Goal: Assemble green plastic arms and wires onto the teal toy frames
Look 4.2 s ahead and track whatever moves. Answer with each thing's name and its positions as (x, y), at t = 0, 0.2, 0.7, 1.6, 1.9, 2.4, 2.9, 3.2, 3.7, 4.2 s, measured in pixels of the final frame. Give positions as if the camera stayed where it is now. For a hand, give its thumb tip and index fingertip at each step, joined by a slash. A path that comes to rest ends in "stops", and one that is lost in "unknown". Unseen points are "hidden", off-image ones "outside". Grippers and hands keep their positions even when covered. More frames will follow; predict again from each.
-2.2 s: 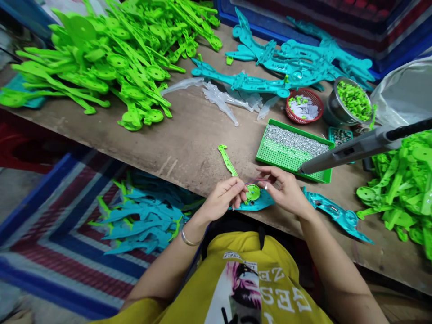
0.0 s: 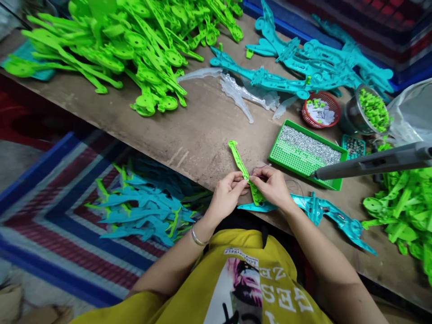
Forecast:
green plastic arm half with open channel: (245, 174) (245, 174) (244, 174) (244, 175) (244, 176) (236, 160) (245, 176) stops
thin dark wire: (248, 178) (250, 178) (250, 179) (248, 181) (246, 179) (244, 174) (241, 170) (238, 167) (234, 159) (235, 161)
left hand: (250, 180)/(246, 175) (253, 179)/(246, 173) (253, 178)/(244, 175) (253, 183)/(245, 174) (253, 184)/(246, 173) (246, 190)/(244, 174) (243, 174)/(239, 160) stops
right hand: (251, 177)/(250, 180) (252, 178)/(250, 181) (253, 181)/(249, 181) (252, 186)/(246, 182) (247, 193)/(246, 184) (235, 177)/(232, 180) (245, 167)/(241, 169) (242, 168)/(237, 169) (240, 160)/(233, 162) (240, 160)/(234, 158)

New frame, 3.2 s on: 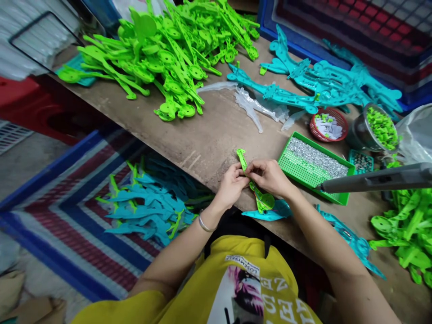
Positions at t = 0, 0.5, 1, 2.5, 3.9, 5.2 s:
thin dark wire: (246, 174) (243, 166) (244, 167) (256, 184) (261, 193) (278, 201)
teal toy frame: (317, 215) (317, 215) (317, 215) (317, 215) (317, 215) (332, 221)
left hand: (252, 180)/(247, 165) (251, 178)/(246, 166) (250, 179)/(246, 168) (253, 176)/(245, 168) (262, 191)/(245, 165) (273, 219)/(276, 197)
right hand: (250, 175)/(245, 176) (248, 167)/(242, 168) (249, 167)/(243, 164) (272, 180)/(264, 174) (267, 198)/(266, 203) (282, 202)/(280, 205)

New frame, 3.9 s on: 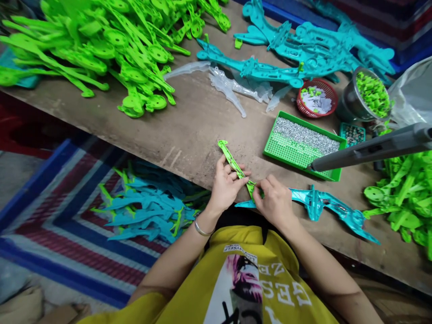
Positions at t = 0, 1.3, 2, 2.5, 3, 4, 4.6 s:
thin dark wire: (250, 182) (270, 187) (273, 187) (275, 188) (279, 192) stops
teal toy frame: (313, 202) (320, 202) (323, 200) (324, 200) (322, 200) stops
clear plastic blade: (228, 91) (228, 91) (228, 91) (228, 91) (228, 91) (228, 91) (223, 101)
left hand: (250, 179)/(230, 155) (265, 206)/(266, 184) (265, 204)/(272, 189) (266, 204)/(276, 190) (264, 204)/(275, 193) (265, 203)/(276, 189) (239, 100)/(237, 101)
right hand: (258, 186)/(257, 191) (274, 187)/(272, 190) (282, 193)/(272, 194) (284, 191)/(278, 194) (293, 193)/(283, 194) (299, 197)/(291, 197) (299, 197)/(294, 198)

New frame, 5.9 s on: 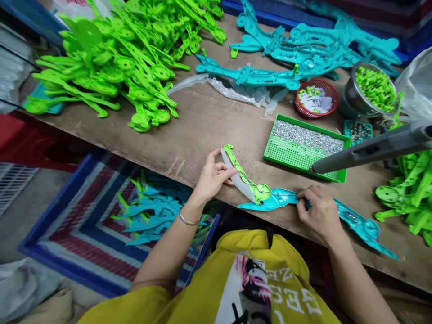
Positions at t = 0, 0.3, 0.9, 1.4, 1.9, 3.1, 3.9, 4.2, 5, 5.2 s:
clear plastic blade: (238, 179) (239, 179) (236, 178) (233, 179) (234, 177) (221, 178) stops
green plastic arm cover: hidden hidden hidden hidden hidden (131, 82) (239, 166) (237, 165) (238, 167) (244, 176)
left hand: (238, 171)/(222, 150) (239, 170)/(225, 148) (237, 170)/(231, 151) (227, 154)/(227, 151) (198, 66)/(192, 53) (122, 74)/(112, 68) (224, 143)/(223, 140) (223, 143)/(225, 138) (231, 148)/(230, 142) (231, 148)/(229, 142)
right hand: (302, 198)/(298, 199) (303, 199)/(299, 199) (249, 198)/(244, 185) (249, 198)/(243, 186) (250, 197)/(244, 183) (269, 170)/(261, 156) (245, 184)/(242, 174) (241, 183)/(239, 174) (242, 180)/(241, 175) (232, 165)/(235, 155)

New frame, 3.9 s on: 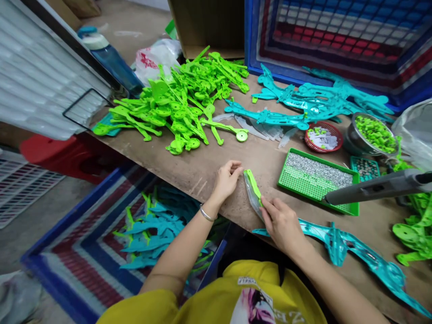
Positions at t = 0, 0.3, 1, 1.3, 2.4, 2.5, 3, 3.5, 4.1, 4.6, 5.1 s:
teal toy frame: (334, 242) (334, 242) (334, 242) (334, 242) (334, 242) (334, 242) (334, 242) (354, 238) stops
clear plastic blade: (252, 198) (252, 198) (252, 198) (252, 198) (273, 202) (273, 202) (276, 199) (280, 203) (282, 202) (277, 198) (271, 191)
green plastic arm cover: (256, 190) (253, 189) (254, 191) (259, 201) (269, 201) (270, 202) (271, 199) (276, 201) (279, 200) (278, 200) (277, 196)
gray electric screwdriver: (378, 188) (378, 188) (378, 188) (378, 188) (378, 188) (378, 188) (378, 188) (378, 188) (378, 188) (361, 166) (343, 158)
left hand: (244, 169)/(243, 166) (242, 169)/(244, 164) (250, 173)/(248, 168) (250, 174)/(248, 168) (282, 209)/(277, 205) (284, 211)/(278, 206) (286, 206)/(275, 205) (303, 233)/(288, 215) (289, 215)/(280, 222) (283, 229)/(271, 215) (284, 235)/(286, 209)
right hand: (262, 208)/(258, 198) (258, 206)/(255, 198) (259, 204)/(257, 199) (250, 189)/(253, 180) (261, 191)/(264, 195) (261, 192)/(264, 195) (285, 217)/(282, 215) (294, 220)/(288, 215) (335, 198)/(380, 187) (323, 158)/(326, 153) (311, 155)/(315, 156)

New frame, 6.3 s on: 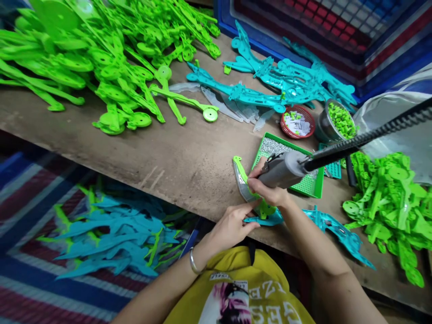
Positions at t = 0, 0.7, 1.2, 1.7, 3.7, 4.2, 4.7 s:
gray electric screwdriver: (281, 171) (311, 145) (302, 139) (284, 134) (358, 208) (347, 210) (338, 212)
left hand: (259, 223)/(264, 205) (259, 225)/(260, 194) (260, 225)/(259, 195) (261, 226)/(258, 195) (268, 224)/(271, 198) (264, 218)/(269, 200) (268, 218)/(272, 198)
right hand: (247, 182)/(250, 181) (282, 140)/(286, 135) (273, 139)/(276, 135) (250, 133)/(256, 128) (306, 193)/(310, 183) unknown

